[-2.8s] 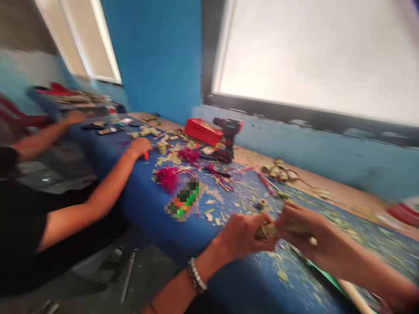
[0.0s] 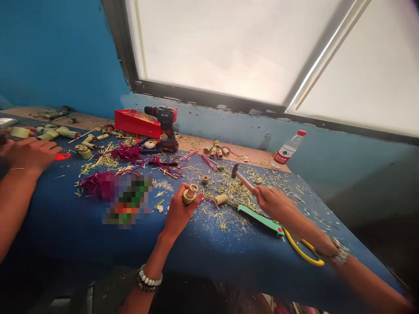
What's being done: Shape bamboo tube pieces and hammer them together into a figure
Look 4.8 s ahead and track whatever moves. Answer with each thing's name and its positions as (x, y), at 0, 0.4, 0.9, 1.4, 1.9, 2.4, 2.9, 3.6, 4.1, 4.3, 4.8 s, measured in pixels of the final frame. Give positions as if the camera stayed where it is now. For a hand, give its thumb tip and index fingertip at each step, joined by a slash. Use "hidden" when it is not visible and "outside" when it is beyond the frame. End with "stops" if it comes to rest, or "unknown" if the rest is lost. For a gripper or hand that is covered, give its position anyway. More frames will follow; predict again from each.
hammer with wooden handle: (252, 188) (232, 175) (216, 193) (225, 189) (232, 184) (230, 189) (223, 196) (226, 189) (224, 189) (223, 190) (220, 194)
right hand: (252, 190)/(256, 200) (241, 192)/(247, 199) (232, 201)/(237, 207) (233, 201)/(241, 207) (237, 201)/(243, 208) (237, 205)/(244, 214) (230, 207)/(237, 214) (233, 202)/(238, 210) (235, 206)/(234, 204) unknown

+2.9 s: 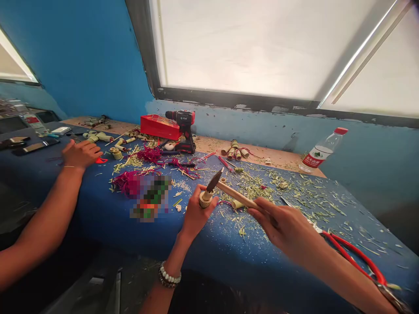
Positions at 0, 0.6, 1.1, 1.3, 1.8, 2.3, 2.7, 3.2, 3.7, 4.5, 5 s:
hammer with wooden handle: (242, 200) (246, 193) (245, 192) (244, 193) (240, 197) (249, 194) (247, 204) (269, 215) (251, 237) (238, 206) (239, 205)
right hand: (250, 212)/(258, 220) (253, 206)/(260, 216) (256, 211)/(255, 209) unknown

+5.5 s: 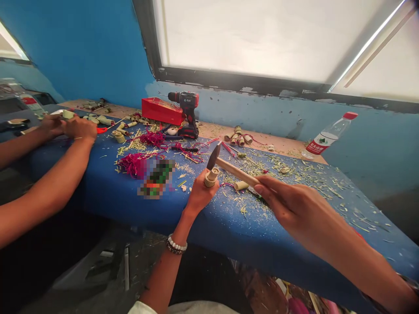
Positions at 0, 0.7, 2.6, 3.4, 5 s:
bamboo tube assembly with pale peg: (211, 178) (210, 177) (209, 178) (198, 172) (216, 175)
hammer with wooden handle: (244, 177) (262, 171) hidden (279, 209) hidden
left hand: (217, 182)/(211, 183) (217, 182)/(210, 183) (222, 185)/(212, 183) (198, 156)/(198, 155) (220, 179)/(217, 179)
right hand: (254, 190)/(253, 192) (265, 190)/(265, 199) unknown

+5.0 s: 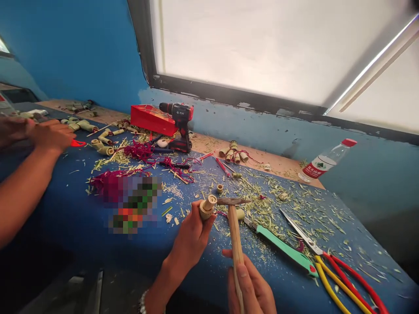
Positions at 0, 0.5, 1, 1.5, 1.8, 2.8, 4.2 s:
bamboo tube assembly with pale peg: (207, 208) (210, 208) (209, 209) (215, 205) (213, 208) (212, 207) (210, 207)
hammer with wooden handle: hidden (246, 246) (253, 244) (258, 223) (273, 216) (258, 214) (259, 218)
left hand: (212, 215)/(208, 212) (214, 216)/(210, 214) (215, 219)/(210, 216) (225, 205)/(221, 214) (223, 211)/(219, 216) (218, 211)/(214, 206) (217, 211)/(212, 206)

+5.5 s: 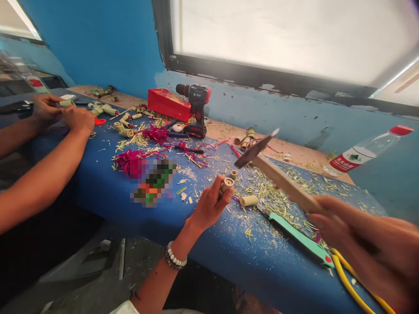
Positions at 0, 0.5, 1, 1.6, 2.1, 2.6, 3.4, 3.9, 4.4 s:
hammer with wooden handle: hidden hidden (271, 196) (281, 192) (283, 190) (289, 191) (273, 201) (273, 198) (333, 208)
left hand: (232, 190)/(229, 191) (232, 190)/(229, 192) (232, 190)/(229, 191) (232, 190)/(229, 191) (232, 190)/(229, 191) (232, 190)/(229, 192) (233, 191)/(229, 192) (233, 191)/(230, 192) (242, 199)/(226, 176)

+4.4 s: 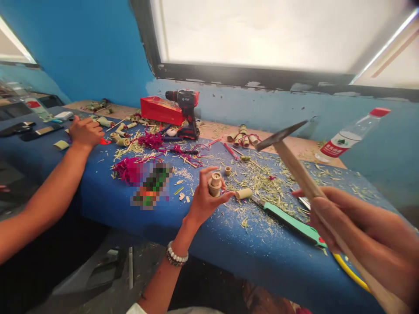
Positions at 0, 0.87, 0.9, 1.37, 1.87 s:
bamboo tube assembly with pale peg: (215, 185) (200, 194) (203, 194) (228, 206) (235, 211)
hammer with wooden handle: (311, 190) (242, 221) stops
left hand: (233, 192)/(217, 172) (205, 184)/(211, 186) (211, 187)/(213, 188) (239, 214)/(232, 204) (244, 221)/(238, 208)
right hand: (311, 207)/(305, 213) (237, 200)/(230, 199) (239, 197)/(232, 197) (237, 188)/(254, 209) (249, 194)/(263, 218)

